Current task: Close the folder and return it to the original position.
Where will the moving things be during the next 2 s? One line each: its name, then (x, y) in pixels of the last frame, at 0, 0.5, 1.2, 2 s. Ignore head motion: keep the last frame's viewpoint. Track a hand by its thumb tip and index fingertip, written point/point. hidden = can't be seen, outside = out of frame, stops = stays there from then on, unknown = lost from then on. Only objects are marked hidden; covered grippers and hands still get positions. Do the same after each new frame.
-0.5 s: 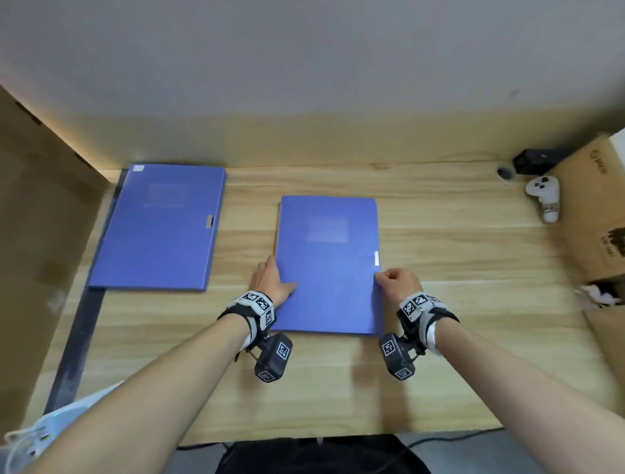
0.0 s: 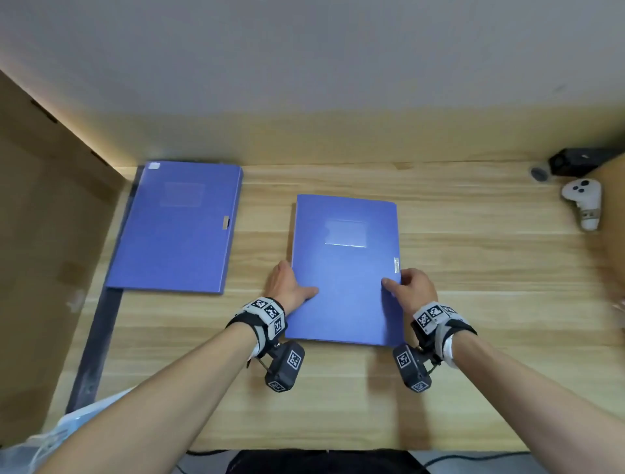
blue plastic folder: (346, 270) (234, 213) (182, 225) (184, 220)
left hand: (317, 289)/(291, 272) (197, 227)/(180, 214) (145, 219)/(131, 220) (151, 218)/(130, 218)
right hand: (384, 281)/(392, 289) (274, 232)/(289, 227) (217, 243)/(227, 232) (220, 236)/(231, 222)

